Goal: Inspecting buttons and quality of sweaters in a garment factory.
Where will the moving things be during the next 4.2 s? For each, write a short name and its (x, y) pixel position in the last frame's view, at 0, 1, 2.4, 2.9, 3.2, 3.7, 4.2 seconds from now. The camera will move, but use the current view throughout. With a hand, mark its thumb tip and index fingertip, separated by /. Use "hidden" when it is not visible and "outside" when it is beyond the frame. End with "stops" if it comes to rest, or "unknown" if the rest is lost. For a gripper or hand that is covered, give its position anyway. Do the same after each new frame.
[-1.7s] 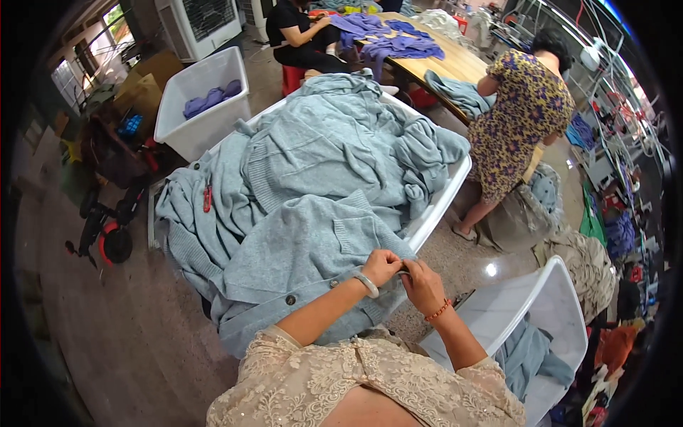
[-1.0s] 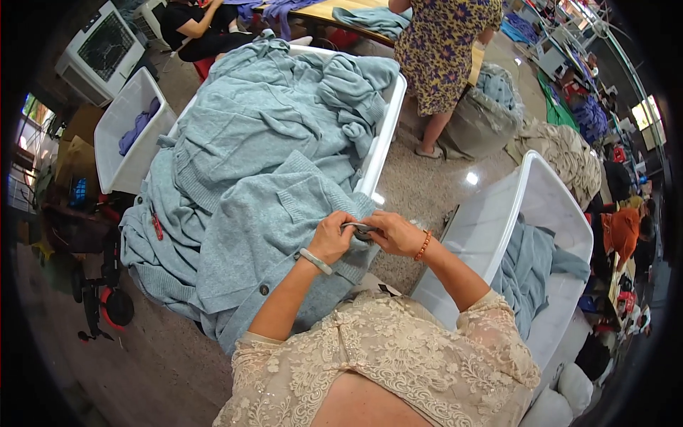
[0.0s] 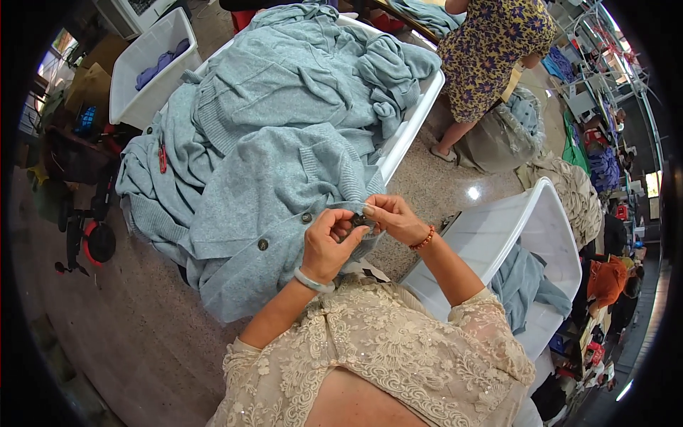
light blue buttoned cardigan: (275, 208) (328, 188) (546, 197) (528, 300) (518, 291) (566, 279) (566, 279)
light blue buttoned cardigan: (280, 91) (280, 91) (280, 91) (280, 91) (280, 91) (280, 112) (311, 119)
left hand: (363, 230)/(353, 217) (318, 239)/(314, 231) (312, 282)/(317, 268) (292, 206)/(292, 189) (236, 149)/(212, 151) (238, 193)/(238, 187) (266, 276)/(271, 266)
right hand: (368, 207)/(366, 215) (408, 194)/(403, 204) (570, 237)/(575, 228) (501, 302)/(500, 299) (525, 248)/(526, 245) (372, 121)/(380, 110) (325, 106)/(326, 103)

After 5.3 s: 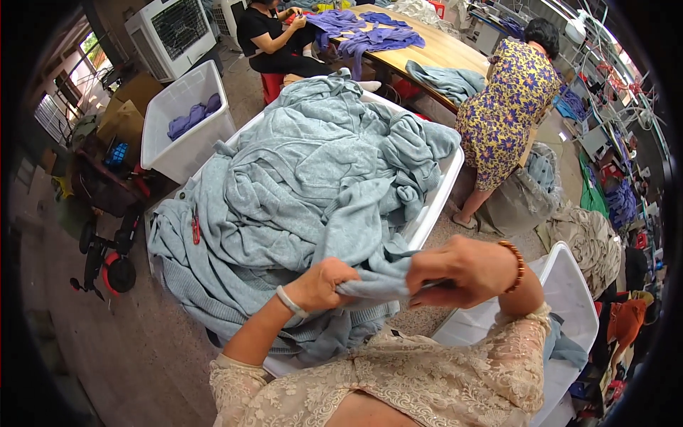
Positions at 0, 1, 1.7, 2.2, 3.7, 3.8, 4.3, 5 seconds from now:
light blue buttoned cardigan: (357, 240) (418, 250) (468, 166) (331, 303) (348, 253) (340, 262) (350, 293) (347, 282)
left hand: (357, 299)/(358, 287) (349, 314)/(348, 302) (403, 189)/(449, 178) (222, 313)/(235, 306) (317, 298)/(320, 292) (298, 318)/(299, 316) (257, 348)/(257, 354) (264, 339)/(260, 339)
right hand: (424, 305)/(421, 292) (547, 152)/(539, 141) (535, 35)/(537, 11) (272, 276)/(242, 227) (352, 296)/(342, 286) (376, 283)/(368, 272) (430, 266)/(422, 258) (429, 244)/(428, 236)

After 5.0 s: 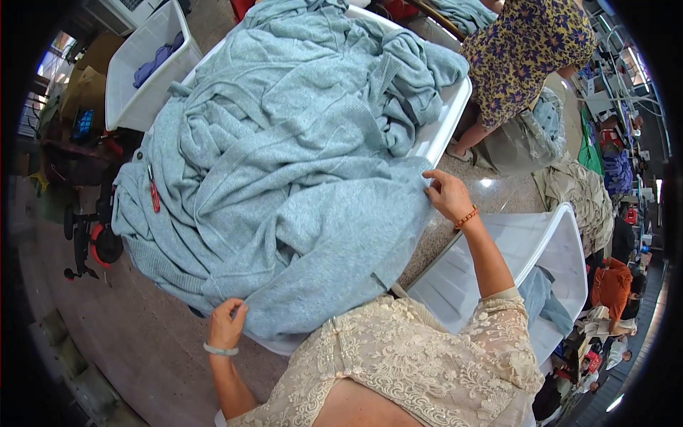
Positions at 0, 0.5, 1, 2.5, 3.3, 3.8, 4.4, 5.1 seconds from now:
light blue buttoned cardigan: (331, 240) (313, 224) (323, 219) (322, 228) (346, 209) (339, 215) (328, 219) (337, 206)
left hand: (245, 308)/(241, 307) (210, 211)/(196, 193) (187, 266)/(183, 261) (270, 298)/(273, 289) (266, 262)/(264, 261) (268, 274)/(267, 266) (268, 277)/(270, 274) (307, 254)/(305, 241)
right hand: (429, 190)/(427, 179) (332, 103)/(342, 91) (421, 128)/(415, 123) (286, 300)/(284, 293) (279, 279)/(277, 271) (280, 281)/(278, 270) (296, 276)/(282, 271) (347, 266)/(347, 264)

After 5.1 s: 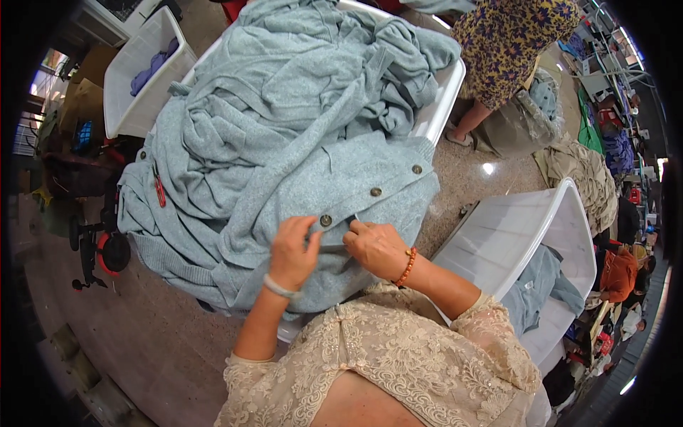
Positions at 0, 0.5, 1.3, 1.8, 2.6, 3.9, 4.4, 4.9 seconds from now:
light blue buttoned cardigan: (341, 187) (331, 183) (329, 183) (331, 192) (335, 200) (364, 184) (370, 173) (360, 194)
left hand: (314, 236)/(312, 224) (330, 223)/(326, 217) (330, 236)/(329, 227) (321, 231)/(323, 227) (323, 221)/(317, 218) (371, 212)/(373, 202) (367, 201)/(367, 199) (399, 190)/(397, 183)
right hand: (355, 247)/(355, 245) (340, 236)/(339, 230) (342, 237)/(337, 227) (350, 239)/(342, 235) (400, 222)/(401, 217) (381, 215)/(382, 207) (378, 215)/(381, 210) (435, 206)/(438, 200)

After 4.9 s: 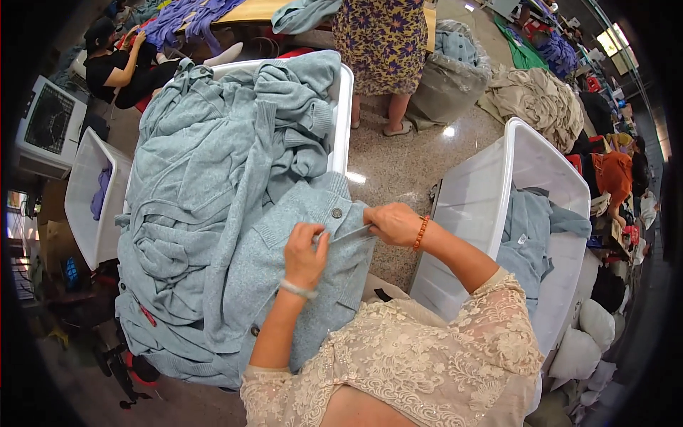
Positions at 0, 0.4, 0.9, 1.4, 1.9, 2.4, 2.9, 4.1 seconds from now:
light blue buttoned cardigan: (293, 256) (273, 267) (261, 275) (261, 278) (274, 269) (265, 302) (257, 349) (517, 264)
left hand: (326, 236)/(322, 231) (342, 218)/(339, 209) (348, 212)/(347, 213) (340, 228)/(342, 222) (333, 244)/(328, 232) (259, 381)/(250, 379) (333, 388)/(326, 384) (199, 216)/(198, 203)
right hand: (371, 232)/(372, 224) (368, 223)/(366, 220) (356, 228)/(349, 214) (365, 227)/(348, 221) (356, 223)/(363, 223) (318, 275)/(311, 267) (300, 289)/(284, 273) (530, 244)/(530, 247)

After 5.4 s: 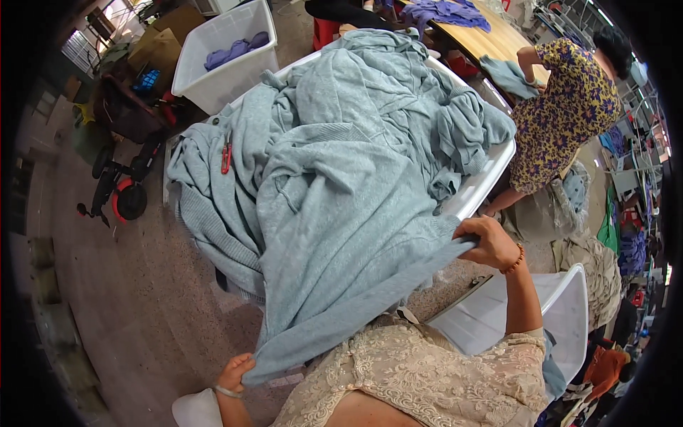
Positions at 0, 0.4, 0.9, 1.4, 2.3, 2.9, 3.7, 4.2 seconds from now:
light blue buttoned cardigan: (341, 240) (345, 228) (340, 216) (376, 203) (350, 239) (341, 245) (350, 236) (350, 237)
left hand: (253, 360)/(258, 361) (242, 295)/(243, 292) (306, 225)/(304, 212) (327, 219)/(327, 192) (268, 296)/(269, 292) (311, 315)/(305, 308) (313, 312)/(310, 305) (304, 283)/(302, 274)
right hand: (458, 254)/(457, 239) (430, 179)/(427, 171) (327, 140)/(338, 148) (435, 108)/(426, 108) (415, 188)/(417, 194) (448, 210)/(445, 187) (326, 308)/(318, 301) (321, 303)/(319, 294)

